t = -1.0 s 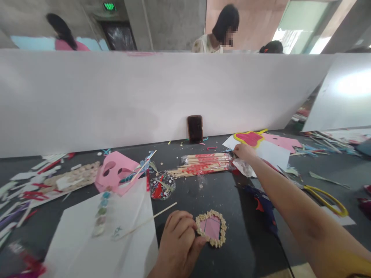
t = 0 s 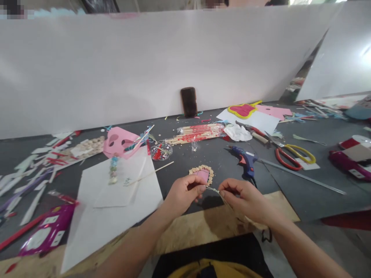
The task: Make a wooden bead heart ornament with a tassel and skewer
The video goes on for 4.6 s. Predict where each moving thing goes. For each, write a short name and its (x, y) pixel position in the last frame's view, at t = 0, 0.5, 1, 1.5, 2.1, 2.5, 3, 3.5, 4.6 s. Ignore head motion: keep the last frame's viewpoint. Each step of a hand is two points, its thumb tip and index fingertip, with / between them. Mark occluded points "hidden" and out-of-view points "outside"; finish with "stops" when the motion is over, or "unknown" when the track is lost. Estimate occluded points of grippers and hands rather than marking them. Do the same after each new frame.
pale green tassel with loop: (219, 192) (213, 207) (221, 209) (227, 209) (220, 204) (215, 200) (214, 201) (218, 200) (211, 198)
left hand: (206, 186)/(206, 186) (210, 197)/(216, 201) (209, 190)/(211, 190) (209, 187)/(207, 182) (207, 181)/(206, 178) (205, 179)/(207, 176) (209, 184)/(207, 181) (211, 183)/(209, 188) (207, 192)/(205, 199)
right hand: (223, 191)/(221, 197) (216, 203)/(211, 204) (217, 195)/(214, 199) (221, 188)/(215, 187) (217, 184)/(213, 183) (216, 183)/(215, 182) (217, 184)/(214, 183) (216, 188)/(209, 184) (216, 197)/(210, 201)

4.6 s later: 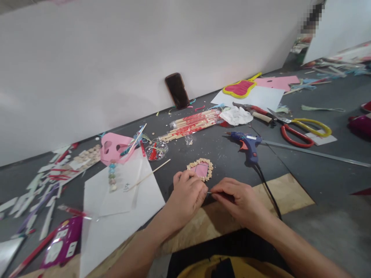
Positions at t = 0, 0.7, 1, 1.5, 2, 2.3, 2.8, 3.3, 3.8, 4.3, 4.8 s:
wooden bead heart with pink backing: (201, 170) (201, 170) (203, 168) (202, 163) (205, 160) (204, 159) (205, 158) (203, 172) (202, 175) stops
pale green tassel with loop: (211, 194) (212, 186) (229, 201) (222, 197) (215, 190) (208, 184) (206, 185) (206, 183) (206, 185) hidden hidden
left hand: (206, 187)/(205, 194) (208, 184)/(208, 184) (206, 181)/(206, 176) (202, 168)/(202, 165) (201, 162)/(201, 162) (199, 159)/(199, 159) (201, 161)/(202, 161) (200, 160)/(202, 154) (202, 167)/(202, 160) (204, 170)/(204, 162) (205, 172)/(205, 163)
right hand: (215, 192)/(210, 197) (217, 185)/(215, 190) (222, 180)/(221, 185) (212, 175)/(212, 180) (204, 166)/(205, 174) (201, 170)/(203, 167) (206, 169)/(204, 170) (209, 169)/(209, 176) (209, 169)/(210, 176) (205, 171)/(205, 169) (206, 173)/(205, 173)

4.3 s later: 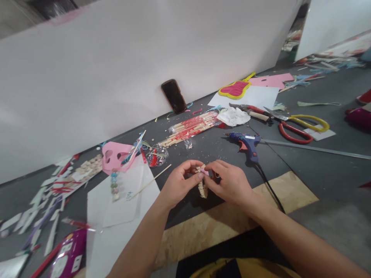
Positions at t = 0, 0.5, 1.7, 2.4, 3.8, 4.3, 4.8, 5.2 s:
wooden bead heart with pink backing: (203, 181) (203, 182) (203, 184) (202, 186) (195, 183) (194, 182) (194, 179) (197, 182)
left hand: (204, 173)/(204, 165) (205, 176)/(205, 166) (202, 177)/(202, 164) (197, 171)/(201, 170) (200, 176)/(196, 172) (200, 176)/(196, 173) (199, 174)/(196, 168) (196, 170)/(197, 170)
right hand: (206, 174)/(205, 172) (207, 176)/(205, 176) (207, 171)/(206, 178) (204, 176)/(203, 179) (201, 177)/(203, 178) (201, 178)/(200, 179) (202, 175)/(203, 175) (204, 176)/(203, 174)

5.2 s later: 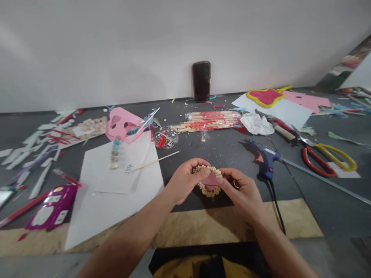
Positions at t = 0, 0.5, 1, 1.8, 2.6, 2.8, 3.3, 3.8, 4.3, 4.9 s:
wooden bead heart with pink backing: (209, 181) (219, 167) (202, 169) (208, 178) (207, 180) (207, 180) (206, 178) (199, 168) (199, 170) (200, 171)
pale green tassel with loop: hidden hidden (219, 166) (222, 174) (225, 175) (223, 172) (220, 166) (212, 168) (215, 165) (220, 161)
left hand: (212, 169)/(211, 168) (205, 158)/(209, 156) (188, 150)/(204, 153) (199, 158)/(219, 165) (206, 160)/(218, 166) (205, 159)/(218, 167) (201, 157)/(218, 164) (187, 151)/(205, 152) (191, 153)/(206, 156) (193, 155)/(209, 159)
right hand: (218, 177)/(215, 174) (225, 179)/(222, 171) (221, 183)/(218, 178) (216, 166)/(208, 166) (213, 167)/(210, 169) (216, 167)/(210, 171) (214, 168)/(210, 161) (204, 177)/(201, 172) (209, 180)/(202, 178) (207, 183)/(199, 180)

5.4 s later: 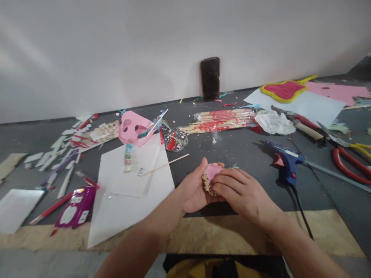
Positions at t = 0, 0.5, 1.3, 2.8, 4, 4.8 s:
wooden bead heart with pink backing: (213, 178) (214, 177) (219, 183) (222, 183) (221, 181) (220, 176)
pale green tassel with loop: (234, 167) (234, 166) hidden (238, 176) (240, 177) (234, 167)
left hand: (206, 160)/(224, 165) (205, 158)/(220, 160) (209, 160)/(228, 164) (214, 167)/(232, 169) (208, 161)/(235, 181) (212, 164)/(237, 178)
right hand: (220, 191)/(213, 189) (222, 188)/(214, 188) (228, 175)/(219, 169) (231, 173)/(227, 173) (230, 177)/(227, 171) (222, 185)/(217, 183)

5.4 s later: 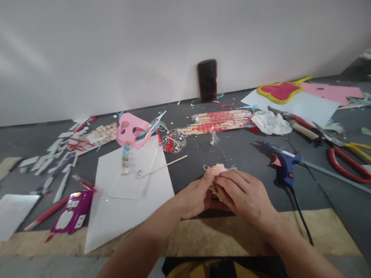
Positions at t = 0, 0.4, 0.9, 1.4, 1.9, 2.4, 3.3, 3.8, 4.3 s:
pale green tassel with loop: (231, 168) hidden hidden hidden hidden hidden hidden hidden (240, 183)
left hand: (209, 166)/(231, 189) (219, 174)/(218, 167) (216, 176)/(216, 176) stops
right hand: (219, 184)/(215, 185) (227, 176)/(224, 175) (223, 176)/(221, 178) (223, 175)/(221, 178) (223, 175)/(221, 179) (223, 175)/(221, 175) (225, 176)/(222, 179) (225, 175)/(224, 178) (228, 173)/(227, 177)

